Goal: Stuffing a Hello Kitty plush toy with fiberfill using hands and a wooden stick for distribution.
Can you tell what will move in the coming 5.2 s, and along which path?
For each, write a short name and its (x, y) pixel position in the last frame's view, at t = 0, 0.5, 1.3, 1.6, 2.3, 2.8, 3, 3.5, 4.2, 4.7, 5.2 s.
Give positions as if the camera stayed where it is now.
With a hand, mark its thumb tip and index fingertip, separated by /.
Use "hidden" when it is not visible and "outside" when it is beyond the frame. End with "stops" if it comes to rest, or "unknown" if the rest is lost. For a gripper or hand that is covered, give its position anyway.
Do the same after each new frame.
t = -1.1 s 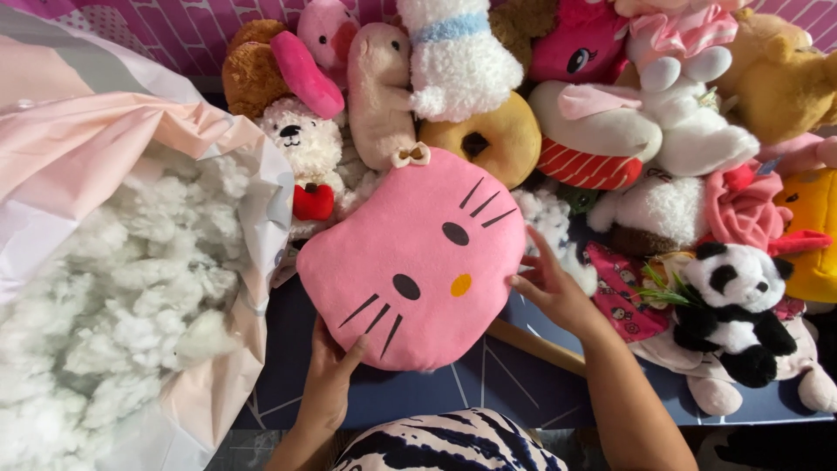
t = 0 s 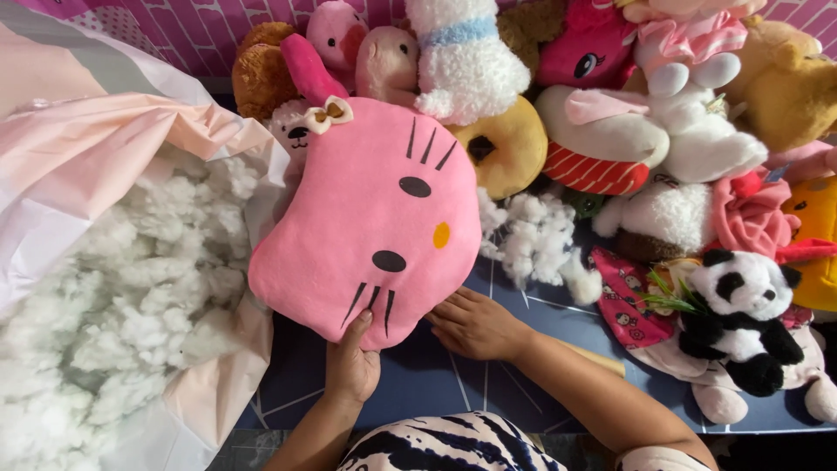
pink Hello Kitty plush pillow: (368, 222) (369, 221) (395, 232) (401, 238) (397, 235) (416, 238) (404, 240) (438, 255) (417, 223) (424, 230) (417, 225)
left hand: (368, 312)/(350, 277) (366, 309)/(351, 276) (388, 317)/(376, 285) (397, 324)/(386, 289) (389, 322)/(378, 287) (401, 327)/(393, 295) (376, 329)/(372, 296) (336, 322)/(379, 264) (397, 312)/(391, 279) (418, 327)/(410, 287) (416, 324)/(402, 284)
right hand: (432, 332)/(423, 314) (473, 314)/(462, 303) (480, 290)/(490, 276) (463, 289)/(443, 271) (488, 279)/(474, 267) (478, 285)/(463, 273) (515, 283)/(509, 306) (551, 293)/(541, 263) (524, 291)/(512, 253) (464, 319)/(459, 323) (467, 312)/(464, 306)

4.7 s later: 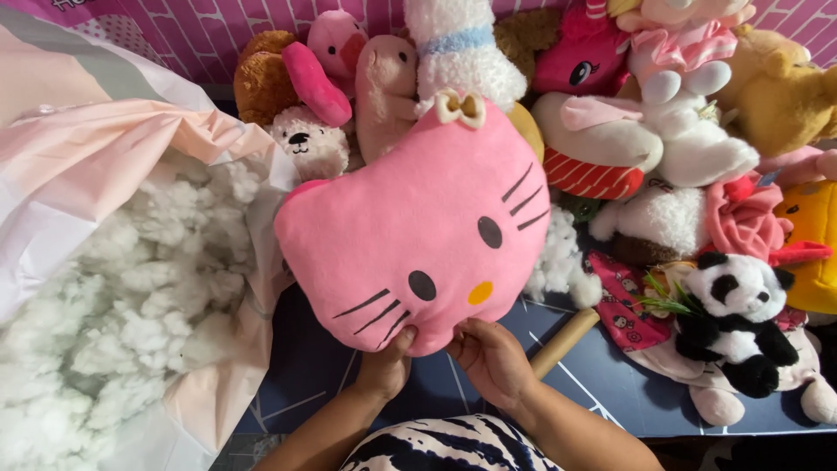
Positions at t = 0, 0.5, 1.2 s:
pink Hello Kitty plush pillow: (418, 233) (412, 228) (453, 251)
left hand: (413, 328)/(405, 289) (411, 326)/(398, 286) (389, 330)/(391, 313)
right hand: (459, 320)/(454, 324) (462, 313)/(459, 307) (547, 310)/(524, 267)

